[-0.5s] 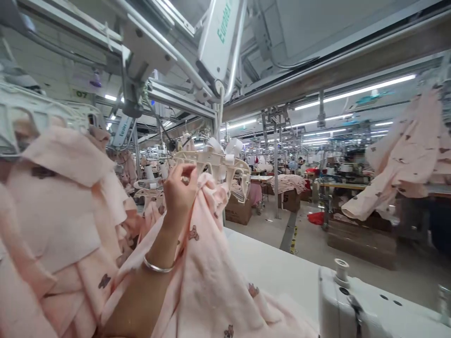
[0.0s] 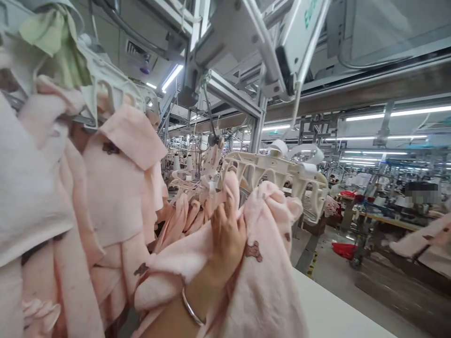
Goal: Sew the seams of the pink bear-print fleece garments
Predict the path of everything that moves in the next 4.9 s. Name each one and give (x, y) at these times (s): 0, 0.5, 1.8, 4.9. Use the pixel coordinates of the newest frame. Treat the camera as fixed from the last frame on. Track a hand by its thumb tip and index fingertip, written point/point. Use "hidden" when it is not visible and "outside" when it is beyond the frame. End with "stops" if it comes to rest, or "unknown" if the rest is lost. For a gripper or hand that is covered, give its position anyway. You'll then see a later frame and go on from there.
pink bear-print fleece garment: (250, 277) (244, 282) (236, 300) outside
left hand: (240, 215)/(231, 196) (268, 235)/(254, 201) (237, 248)/(229, 248) unknown

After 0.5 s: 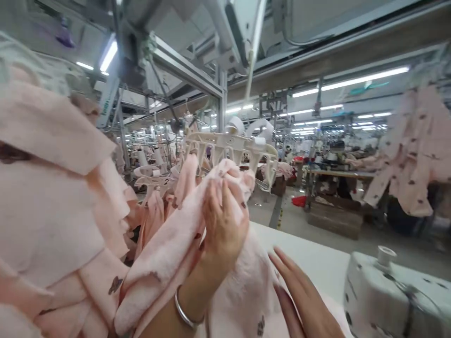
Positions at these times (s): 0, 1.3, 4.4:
pink bear-print fleece garment: (225, 263) (222, 280) (282, 329)
left hand: (242, 211)/(225, 182) (217, 232)/(209, 234) unknown
right hand: (275, 293)/(269, 257) outside/(225, 326) unknown

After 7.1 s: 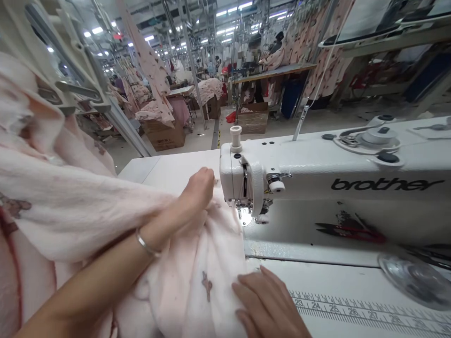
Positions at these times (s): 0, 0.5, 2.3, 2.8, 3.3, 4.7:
pink bear-print fleece garment: (162, 263) (150, 242) (166, 255) (146, 257) (136, 246) (161, 233)
right hand: (240, 305)/(232, 286) (234, 289)/(228, 268) (240, 279)/(236, 256) (236, 299)/(234, 268) unknown

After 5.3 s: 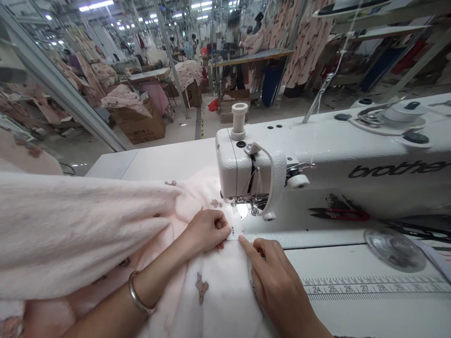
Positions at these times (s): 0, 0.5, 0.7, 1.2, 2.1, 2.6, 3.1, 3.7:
pink bear-print fleece garment: (151, 244) (151, 244) (150, 245) (144, 247) (145, 242) (152, 243) (150, 231) (150, 231)
small white printed label: (235, 232) (235, 232) (235, 232) (232, 232) (235, 233) (237, 233) (235, 213) (234, 210)
left hand: (230, 229)/(226, 234) (229, 229)/(226, 234) (228, 230)/(225, 234) (221, 235)/(221, 231) (222, 276)/(235, 242) (222, 276)/(235, 243) (221, 255)/(234, 226) (222, 250)/(232, 220)
right hand: (257, 257)/(242, 236) (257, 258)/(241, 237) (259, 258)/(241, 237) (260, 259)/(241, 237) (260, 258)/(242, 237) (266, 248)/(247, 228) (263, 220)/(242, 209) (261, 236)/(236, 217)

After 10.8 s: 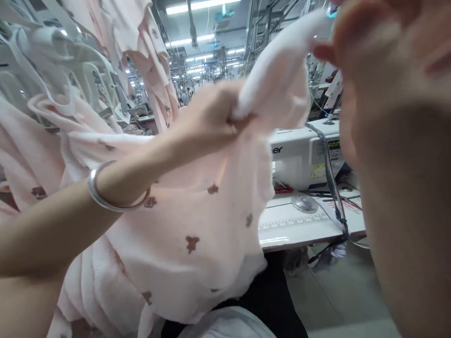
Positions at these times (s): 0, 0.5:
pink bear-print fleece garment: (197, 216) (206, 229)
left hand: (259, 114)/(264, 96) (172, 157)/(165, 159)

